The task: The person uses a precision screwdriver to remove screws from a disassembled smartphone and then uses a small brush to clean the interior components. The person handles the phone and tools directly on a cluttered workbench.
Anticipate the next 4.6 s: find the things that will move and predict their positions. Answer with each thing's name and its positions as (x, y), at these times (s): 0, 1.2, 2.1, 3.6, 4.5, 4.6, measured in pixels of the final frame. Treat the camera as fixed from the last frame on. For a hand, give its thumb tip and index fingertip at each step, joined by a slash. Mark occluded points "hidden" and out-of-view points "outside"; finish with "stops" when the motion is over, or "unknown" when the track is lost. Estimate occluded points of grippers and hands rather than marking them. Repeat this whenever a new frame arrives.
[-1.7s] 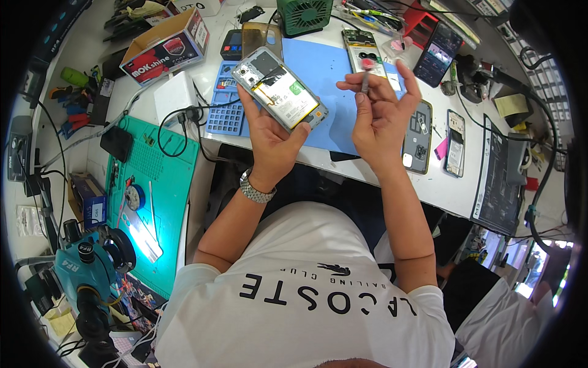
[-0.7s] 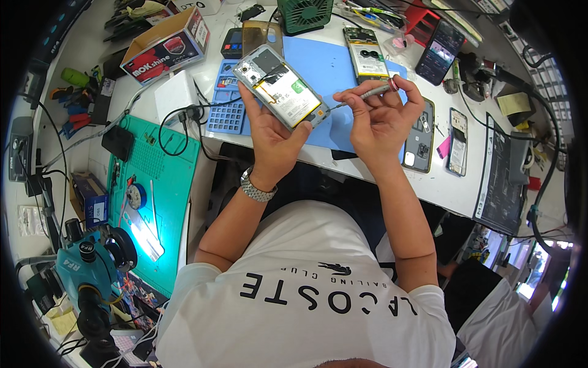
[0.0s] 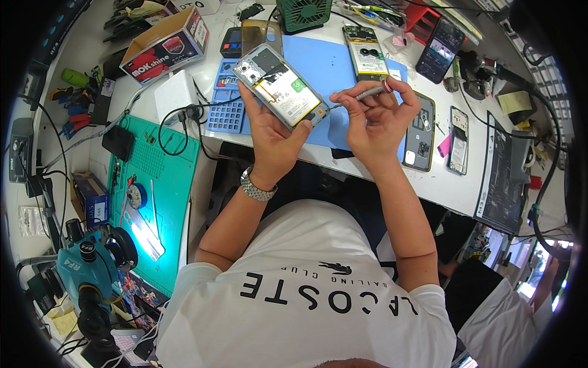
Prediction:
opened smartphone with white battery and green sticker: (280, 87) (282, 87) (280, 88) (310, 87) stops
silver precision screwdriver with red cap: (360, 97) (352, 97) (349, 92) (435, 99) (419, 101) (416, 102)
left hand: (308, 122)/(244, 79) (308, 122)/(247, 78) (303, 123)/(247, 76) (329, 130)/(304, 69) (330, 129)/(309, 70) (330, 129)/(310, 70)
right hand: (346, 99)/(383, 80) (351, 96)/(371, 87) (344, 94)/(362, 82) (429, 95)/(455, 95) (411, 98)/(443, 97) (406, 100)/(439, 98)

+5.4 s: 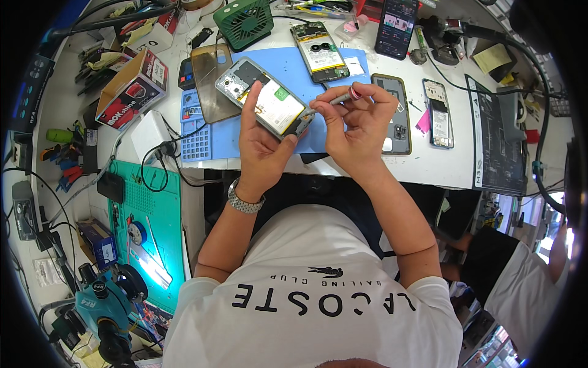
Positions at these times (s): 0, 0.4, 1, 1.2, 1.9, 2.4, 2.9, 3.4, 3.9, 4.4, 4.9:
silver precision screwdriver with red cap: (334, 101) (312, 98) (313, 98) (316, 101) (317, 100) (320, 99) (326, 77) stops
right hand: (321, 108)/(349, 88) (325, 103)/(331, 88) (310, 101)/(323, 84) (313, 104)/(326, 90) (315, 103)/(331, 88) (312, 106)/(337, 80) (316, 82)/(340, 57) (321, 80)/(347, 56) (319, 77)/(344, 56) stops

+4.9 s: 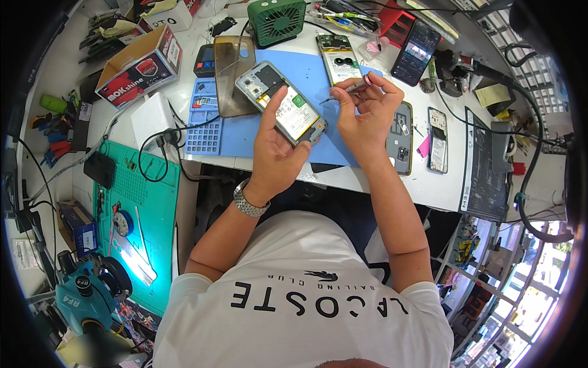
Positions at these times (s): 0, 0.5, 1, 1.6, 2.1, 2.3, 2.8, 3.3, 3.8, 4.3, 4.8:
silver precision screwdriver with red cap: (349, 90) (357, 94) (355, 118) (347, 121) (349, 125) (345, 121) (348, 124) (344, 120) (293, 67) (306, 55) (318, 118)
right hand: (337, 92)/(367, 77) (346, 95)/(378, 80) (340, 123)/(377, 106) (347, 122)/(367, 112) (347, 123)/(368, 123) (347, 120)/(367, 118) (349, 123)/(368, 120) (347, 116)/(368, 101) (307, 72)/(284, 45) (318, 66)/(298, 37) (319, 125)/(327, 89)

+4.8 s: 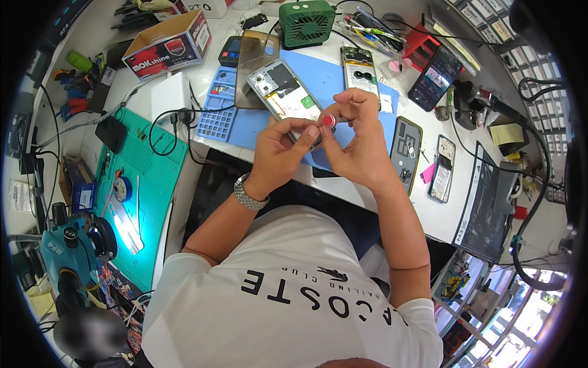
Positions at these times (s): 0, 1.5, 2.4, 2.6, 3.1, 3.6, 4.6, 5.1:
silver precision screwdriver with red cap: (326, 124) (367, 126) (362, 132) (358, 134) (351, 134) (349, 142) (347, 140) (367, 79)
left hand: (314, 134)/(317, 125) (313, 137)/(315, 134) (316, 152)/(318, 109) (318, 151)/(316, 107) (317, 152)/(317, 109) (316, 151)/(314, 108) stops
right hand: (326, 131)/(339, 98) (348, 123)/(394, 116) (345, 130)/(385, 121) (342, 133)/(380, 123) (336, 134)/(369, 121) (343, 145)/(366, 137) (344, 142)/(368, 137) (358, 80)/(385, 67)

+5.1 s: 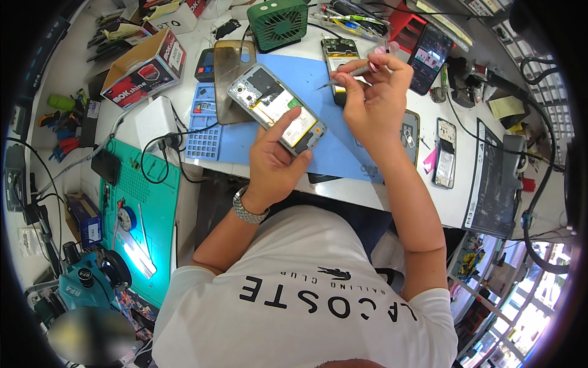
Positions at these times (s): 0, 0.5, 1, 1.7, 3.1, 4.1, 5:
silver precision screwdriver with red cap: (351, 74) (331, 64) (360, 107) (355, 124) (343, 118) (344, 110) (337, 109)
left hand: (310, 152)/(298, 110) (309, 152)/(299, 110) (310, 142)/(307, 124) (306, 140)/(307, 130) (304, 146)/(301, 117) (289, 142)/(286, 114) (290, 142)/(285, 114)
right hand: (342, 76)/(368, 57) (325, 65)/(344, 45) (349, 108)/(388, 89) (345, 128)/(380, 107) (348, 119)/(357, 108) (337, 114)/(349, 104) (335, 115)/(345, 108)

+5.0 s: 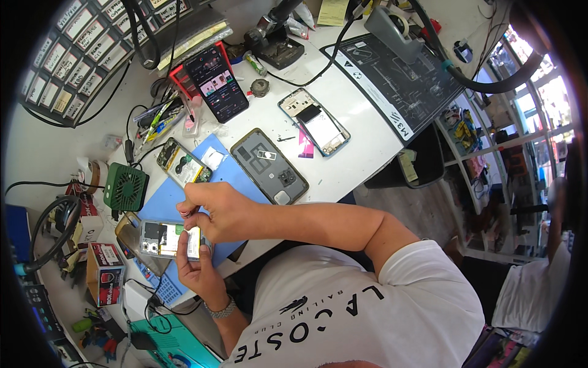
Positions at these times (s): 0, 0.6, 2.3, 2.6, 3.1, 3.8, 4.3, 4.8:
opened smartphone with white battery and green sticker: (175, 240) (175, 239) (170, 168) (180, 165) (185, 162) stops
silver precision screwdriver with red cap: (188, 213) (186, 207) (354, 42) (378, 72) (265, 146) (242, 155) (255, 138) (256, 144)
left hand: (202, 246)/(184, 232) (200, 246)/(180, 230) (203, 192)/(174, 157) (222, 194)/(187, 153) (227, 196)/(192, 149) (228, 200)/(193, 148) (231, 184)/(227, 170) (232, 182)/(228, 175)
right hand: (193, 216)/(191, 208) (188, 217)/(179, 200) (347, 41)/(363, 35) (370, 66)/(395, 56) (260, 145)/(286, 107) (238, 156)/(256, 121) (249, 137)/(275, 102) (252, 143)/(279, 107)

